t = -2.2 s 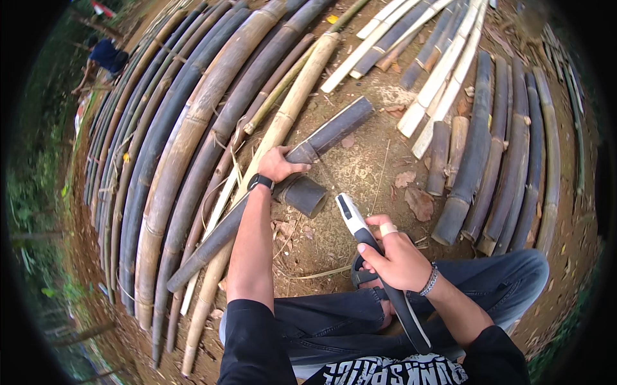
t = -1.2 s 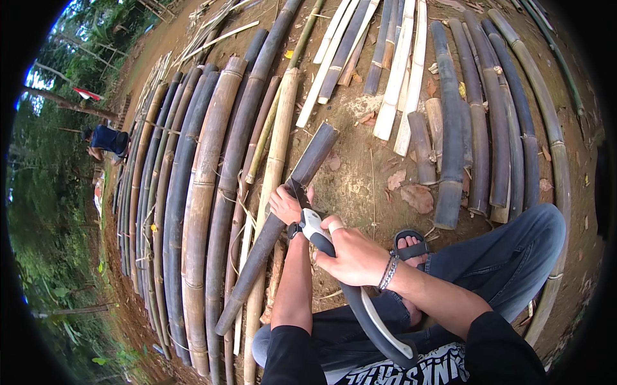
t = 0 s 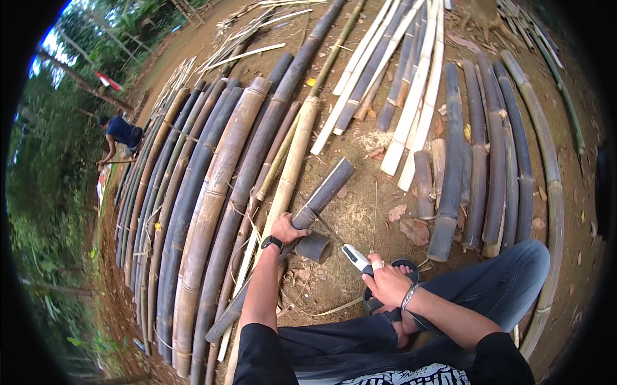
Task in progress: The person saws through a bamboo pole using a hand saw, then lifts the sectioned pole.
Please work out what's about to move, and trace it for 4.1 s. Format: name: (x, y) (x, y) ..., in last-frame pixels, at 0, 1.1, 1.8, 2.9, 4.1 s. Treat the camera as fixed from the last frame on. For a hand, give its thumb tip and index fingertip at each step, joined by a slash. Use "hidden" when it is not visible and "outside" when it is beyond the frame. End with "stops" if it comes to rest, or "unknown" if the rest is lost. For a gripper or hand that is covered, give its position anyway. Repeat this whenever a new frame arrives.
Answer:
hand saw with white and black handle: (355, 257) (364, 246) (384, 266) (361, 240) (367, 235)
long dark bamboo pole: (270, 252) (280, 267) stops
left hand: (310, 232)/(295, 217) (320, 228)/(308, 221) (319, 234)/(307, 227) (321, 230)/(308, 223) (323, 227)/(311, 222)
right hand: (366, 277)/(372, 259) (377, 265)/(380, 244) (391, 281)/(392, 259) (375, 258)/(379, 242) (378, 253)/(382, 231)

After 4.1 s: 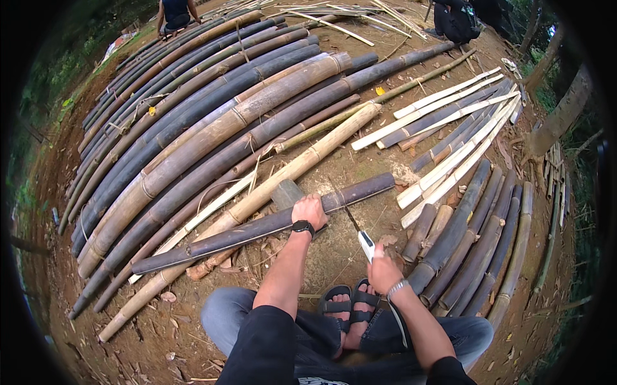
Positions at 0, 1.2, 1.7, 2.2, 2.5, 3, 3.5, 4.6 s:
hand saw with white and black handle: (366, 244) (364, 245) (369, 266) (362, 250) (363, 249) (366, 240) (369, 266) (358, 246)
right hand: (368, 264)/(380, 247) (365, 266)/(377, 250) (369, 285)/(380, 270) (365, 272)/(375, 256) (364, 268)/(375, 256) (374, 267)/(382, 250) (373, 279)/(381, 258) (364, 268)/(373, 254)

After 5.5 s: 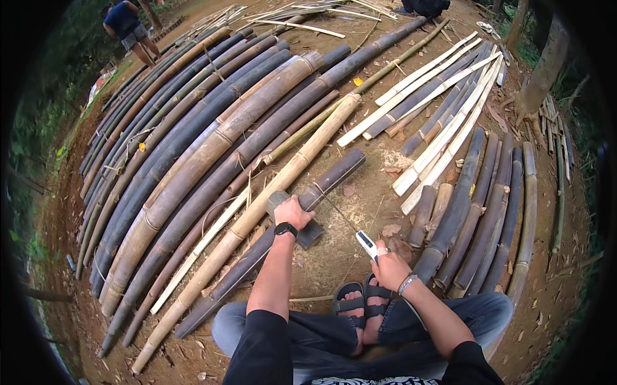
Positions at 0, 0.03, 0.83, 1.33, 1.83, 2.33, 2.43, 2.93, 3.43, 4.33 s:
hand saw with white and black handle: (366, 244) (365, 241) (356, 232) (359, 245) (350, 244) (367, 259) (383, 255) (386, 193) (380, 203) (380, 203)
long dark bamboo pole: (262, 246) (262, 246) (263, 249) (247, 266) (246, 260) (237, 262) (235, 262) (255, 249) (236, 267) (251, 232)
left hand: (311, 214)/(296, 205) (312, 214)/(296, 206) (313, 217)/(298, 209) (309, 218)/(294, 202) (303, 211)/(289, 200) (300, 210)/(285, 194) (301, 211)/(284, 191) (234, 224)/(217, 203) (233, 304)/(211, 295) (231, 263)/(221, 254)
right hand: (373, 263)/(379, 248) (373, 262)/(378, 247) (366, 253)/(370, 240) (368, 263)/(374, 247) (354, 264)/(362, 249) (374, 274)/(380, 260) (387, 271)/(395, 256) (385, 208)/(395, 192) (430, 252)/(430, 238) (444, 267)/(443, 255)

